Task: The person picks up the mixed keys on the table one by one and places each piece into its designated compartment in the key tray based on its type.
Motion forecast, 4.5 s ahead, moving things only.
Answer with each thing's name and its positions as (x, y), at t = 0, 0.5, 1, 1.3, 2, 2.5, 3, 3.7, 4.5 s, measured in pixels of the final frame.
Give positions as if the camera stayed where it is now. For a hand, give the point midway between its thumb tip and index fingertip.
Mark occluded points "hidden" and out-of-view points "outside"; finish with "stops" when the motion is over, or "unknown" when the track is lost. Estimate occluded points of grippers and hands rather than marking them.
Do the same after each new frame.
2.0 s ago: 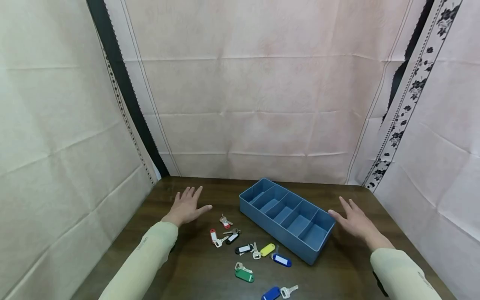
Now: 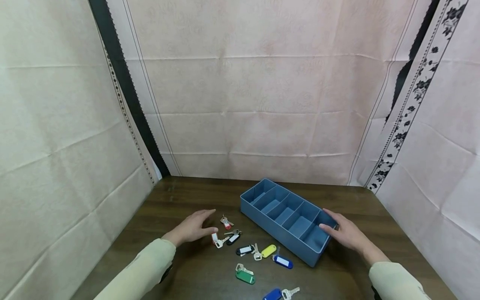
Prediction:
key with red tag: (216, 239) (216, 239) (217, 239) (217, 239) (217, 236) (217, 230) (215, 224) (225, 216) (237, 202)
left hand: (214, 220) (213, 232) (212, 242) (212, 242) (211, 238) (213, 230) (214, 222) (223, 209) (235, 194)

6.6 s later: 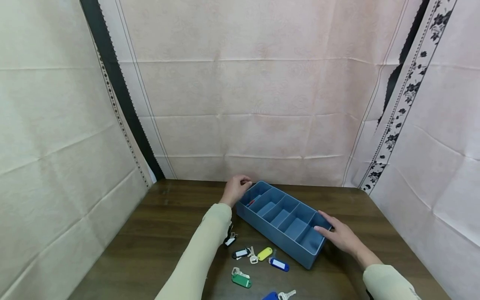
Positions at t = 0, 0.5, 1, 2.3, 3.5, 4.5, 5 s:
key with red tag: (222, 227) (222, 227) (222, 227) (222, 227) (222, 226) (220, 219) (217, 206)
left hand: (249, 182) (239, 181) (229, 185) (216, 213) (216, 219) (215, 211) (216, 203)

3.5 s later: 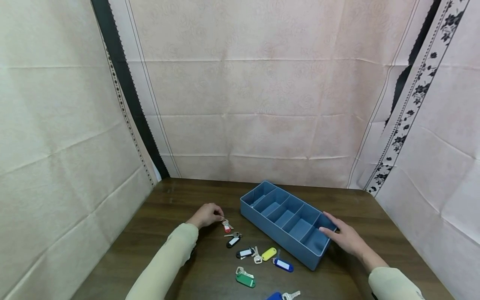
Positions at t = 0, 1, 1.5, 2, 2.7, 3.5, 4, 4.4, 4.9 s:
key with red tag: (227, 226) (225, 219) (222, 205) (226, 201) (237, 189) (253, 185) (257, 187) (252, 202) hidden
left hand: (221, 219) (220, 210) (221, 202) (224, 197) (236, 185) (253, 180) (257, 181) (255, 179) (247, 181)

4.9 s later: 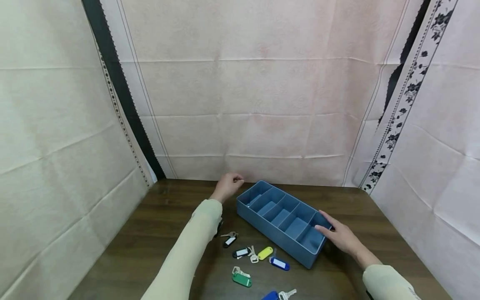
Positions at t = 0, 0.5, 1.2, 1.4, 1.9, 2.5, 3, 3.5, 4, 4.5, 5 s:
key with black tag: (230, 241) (230, 241) (230, 241) (230, 241) (230, 241) (230, 241) (231, 240) (231, 240) (231, 240) (230, 239) (233, 229)
left hand: (242, 181) (232, 184) (225, 197) (225, 201) (226, 212) (232, 226) (235, 233) (235, 235) (234, 236) (234, 234) (229, 223)

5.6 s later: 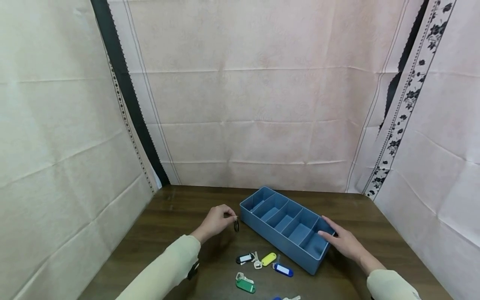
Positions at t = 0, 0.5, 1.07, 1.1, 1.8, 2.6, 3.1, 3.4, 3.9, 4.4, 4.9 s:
key with black tag: (236, 224) (242, 213) (249, 205) (250, 204) (261, 199) (270, 199) (271, 213) stops
left hand: (234, 218) (239, 205) (247, 197) (247, 197) (260, 192) (269, 191) (265, 190) (263, 191) (259, 193) (253, 198) (246, 212)

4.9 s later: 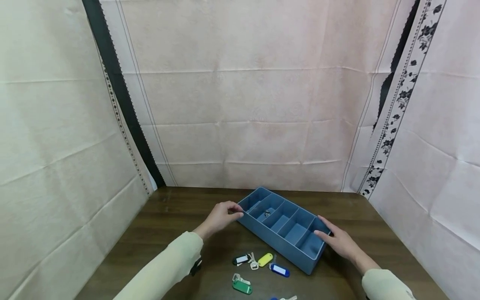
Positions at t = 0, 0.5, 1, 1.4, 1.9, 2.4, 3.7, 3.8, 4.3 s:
key with black tag: (241, 259) (241, 259) (241, 259) (241, 259) (243, 259) (243, 258) (243, 242) (242, 241) (242, 234)
left hand: (241, 213) (239, 235) (243, 252) (244, 254) (245, 256) (245, 256) (241, 235) (241, 235) (241, 227)

